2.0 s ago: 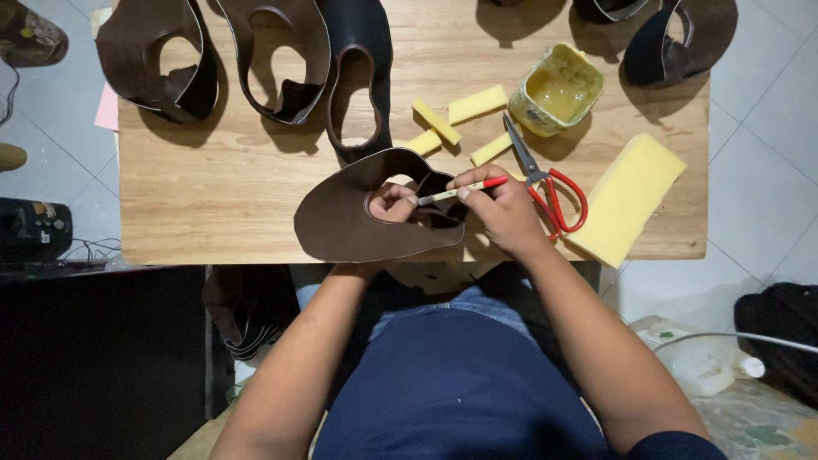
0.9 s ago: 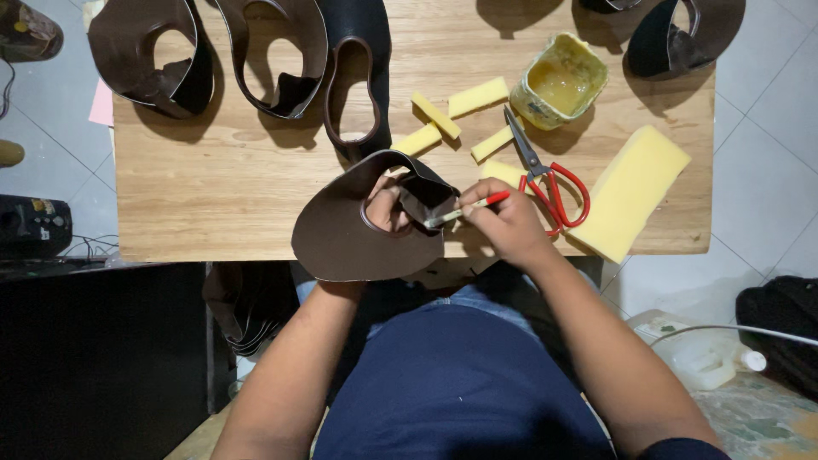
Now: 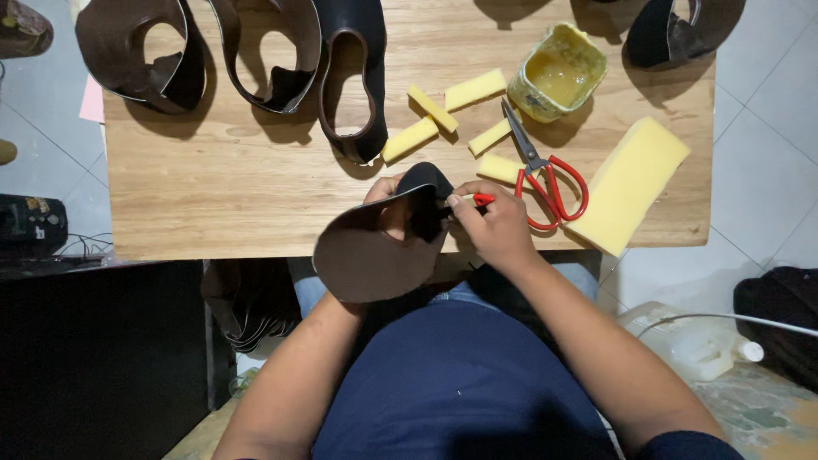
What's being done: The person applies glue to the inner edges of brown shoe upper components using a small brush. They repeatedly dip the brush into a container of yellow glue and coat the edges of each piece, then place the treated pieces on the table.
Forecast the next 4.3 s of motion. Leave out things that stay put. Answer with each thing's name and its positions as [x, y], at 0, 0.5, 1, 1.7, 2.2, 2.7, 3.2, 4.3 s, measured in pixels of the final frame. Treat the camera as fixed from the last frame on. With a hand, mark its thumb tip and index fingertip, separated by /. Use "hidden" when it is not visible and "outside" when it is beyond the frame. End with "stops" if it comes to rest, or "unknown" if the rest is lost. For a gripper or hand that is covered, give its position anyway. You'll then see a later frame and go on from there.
small glue brush with red-tipped handle: [465, 201] [460, 203] [457, 180] [469, 188] [456, 166] [476, 168] [446, 160] [460, 186]
brown and black shoe upper: [383, 238] [370, 208] [378, 195] [377, 188] [380, 183] [377, 176] [374, 181] [374, 182]
left hand: [439, 219]/[431, 193] [410, 204]/[407, 189] [403, 188]/[410, 171] [397, 179]/[406, 161] [404, 176]/[408, 178] [398, 174]/[410, 156] [402, 174]/[410, 168] [403, 182]/[403, 181]
right hand: [455, 202]/[457, 200] [466, 199]/[466, 196] [452, 179]/[447, 168] [464, 186]/[460, 178] [451, 166]/[444, 159] [474, 164]/[468, 161] [454, 158]/[441, 154] [453, 192]/[446, 178]

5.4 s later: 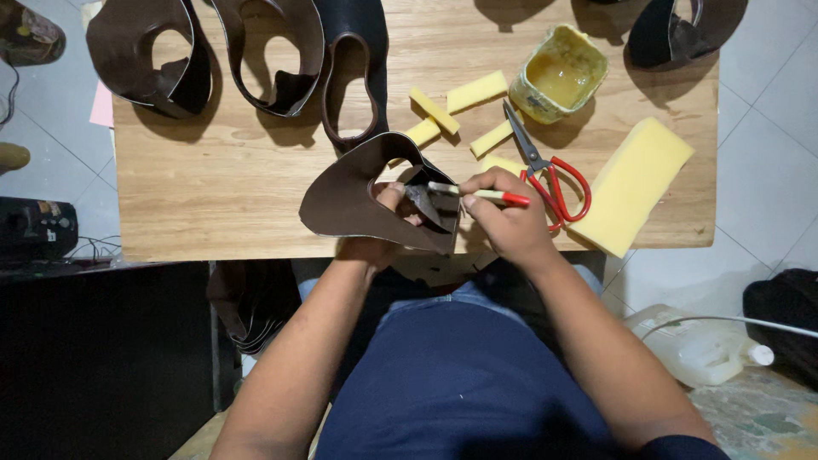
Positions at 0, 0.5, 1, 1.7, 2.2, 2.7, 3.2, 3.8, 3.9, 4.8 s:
small glue brush with red-tipped handle: [478, 193] [454, 198] [588, 62] [479, 189] [451, 216] [457, 215] [449, 215] [465, 219] [463, 226] [591, 88]
brown and black shoe upper: [377, 194] [372, 199] [373, 195] [364, 195] [387, 221] [389, 195] [383, 176] [385, 177] [389, 180] [398, 145]
left hand: [400, 184]/[404, 184] [405, 191]/[405, 192] [403, 190]/[403, 181] [395, 185]/[395, 189] [408, 198]/[413, 196] [415, 188]/[424, 189] [409, 194]/[414, 190] [411, 197]/[404, 207] [413, 200]/[405, 206] [402, 175]/[412, 186]
right hand: [468, 204]/[463, 195] [448, 210]/[444, 196] [576, 63]/[587, 52] [479, 194]/[476, 187] [446, 225]/[447, 216] [456, 217]/[458, 208] [445, 222]/[447, 215] [456, 230]/[456, 218] [458, 234]/[458, 222] [562, 103]/[567, 96]

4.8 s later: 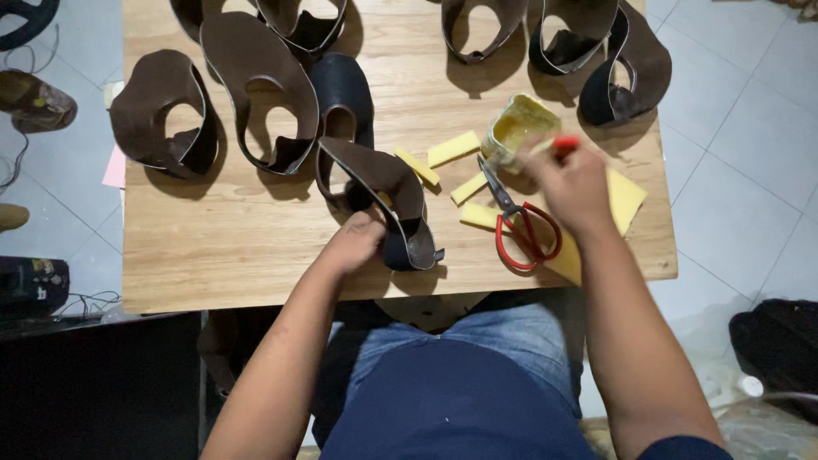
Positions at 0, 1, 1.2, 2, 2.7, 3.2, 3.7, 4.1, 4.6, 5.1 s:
small glue brush with red-tipped handle: [547, 147] [448, 246] [452, 247] [451, 248] [479, 260] [455, 265] [466, 256] [474, 277] [483, 217] [478, 218]
brown and black shoe upper: [386, 198] [390, 193] [388, 196] [392, 195] [388, 212] [375, 219] [372, 243] [381, 269] [353, 248] [398, 221]
left hand: [390, 224]/[399, 233] [396, 228]/[399, 233] [397, 228]/[402, 231] [395, 233]/[399, 236] [400, 245]/[406, 236] [397, 251]/[397, 247] [410, 252]/[406, 247] [413, 257]/[412, 250] [391, 244]/[387, 240] [389, 237]/[401, 239]
right hand: [524, 160]/[528, 154] [439, 253]/[439, 241] [446, 257]/[446, 246] [445, 259]/[443, 248] [469, 266]/[469, 257] [450, 274]/[443, 266] [460, 267]/[460, 259] [470, 276]/[471, 272] [483, 221]/[512, 188] [451, 206]/[448, 194]

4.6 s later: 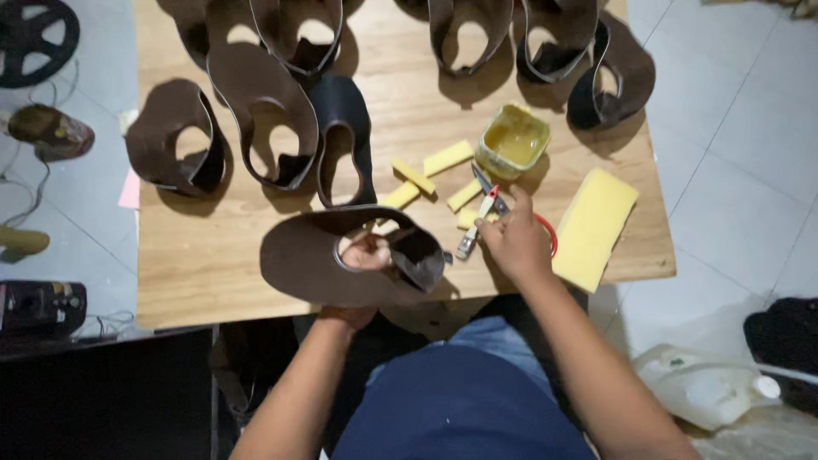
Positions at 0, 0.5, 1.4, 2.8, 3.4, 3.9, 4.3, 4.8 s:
small glue brush with red-tipped handle: [478, 222] [472, 223] [460, 226] [460, 226] [460, 226] [460, 226] [460, 226] [463, 208]
brown and black shoe upper: [353, 256] [395, 229] [378, 30] stops
brown and black shoe upper: [341, 141] [341, 141] [341, 141] [337, 161] [352, 338] [352, 333] [368, 317] [360, 294]
left hand: [390, 251]/[386, 247] [387, 244]/[399, 246] [349, 236]/[347, 240] [334, 205]/[326, 214] [393, 279]/[397, 256] [424, 300]/[425, 299] [405, 277]/[405, 261] [388, 268]/[393, 258]
right hand: [477, 226]/[505, 193] [445, 212]/[442, 201] [418, 125]/[416, 122] [428, 300]/[429, 299] [434, 276]/[426, 265] [435, 277]/[431, 284] [459, 233]/[460, 239] [464, 222]/[481, 193]

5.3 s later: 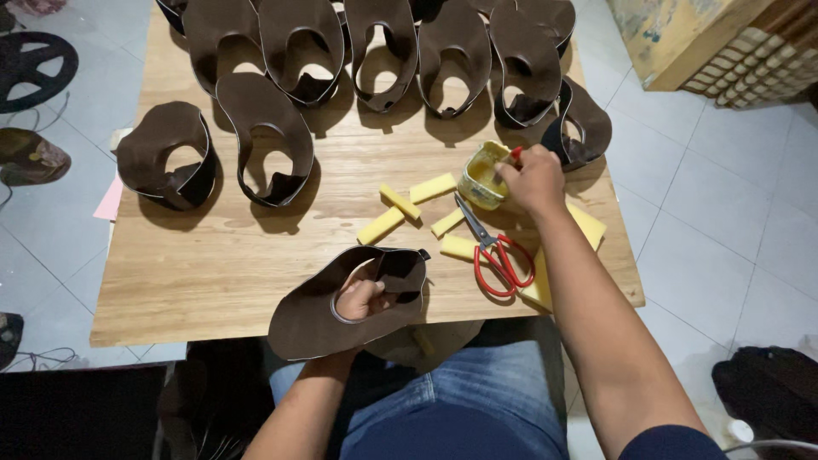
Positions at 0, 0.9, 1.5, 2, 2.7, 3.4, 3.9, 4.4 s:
small glue brush with red-tipped handle: [506, 164] [428, 282] [421, 272] [433, 257] [531, 162] [411, 269] [411, 268] [423, 266]
brown and black shoe upper: [348, 302] [351, 310] [351, 302] [351, 282] [351, 270] stops
left hand: [382, 282]/[387, 275] [379, 290]/[391, 260] [386, 283]/[401, 263] [401, 309]/[396, 288] [385, 285]/[394, 257] [381, 283]/[393, 266] [379, 289]/[390, 267] [385, 289]/[395, 260]
right hand: [494, 159]/[513, 157] [428, 286]/[426, 278] [418, 274]/[419, 267] [430, 255]/[428, 251] [515, 163]/[515, 158] [414, 276]/[411, 264] [408, 279]/[407, 269] [418, 266]/[418, 263]

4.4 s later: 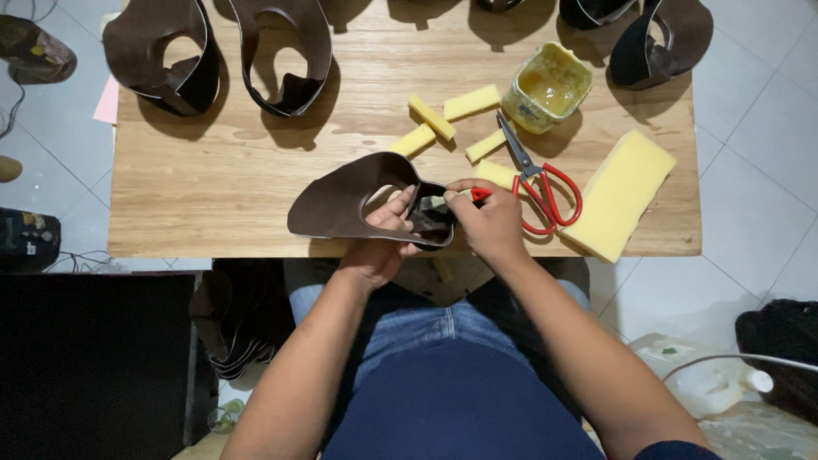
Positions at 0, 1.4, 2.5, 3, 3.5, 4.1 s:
small glue brush with red-tipped handle: [455, 197] [453, 189] [434, 202] [421, 212] [437, 220] [457, 213]
brown and black shoe upper: [371, 201] [360, 213] [350, 220] [350, 214] [354, 223] [383, 255]
left hand: [410, 219]/[423, 187] [401, 210]/[394, 168] [377, 197]/[381, 194] [380, 204]/[380, 200] [388, 205]/[400, 198] [390, 200]/[399, 203]
right hand: [450, 197]/[449, 192] [456, 194]/[452, 184] [434, 218]/[430, 201] [425, 228]/[421, 215] [441, 225]/[437, 217] [445, 214]/[442, 207]

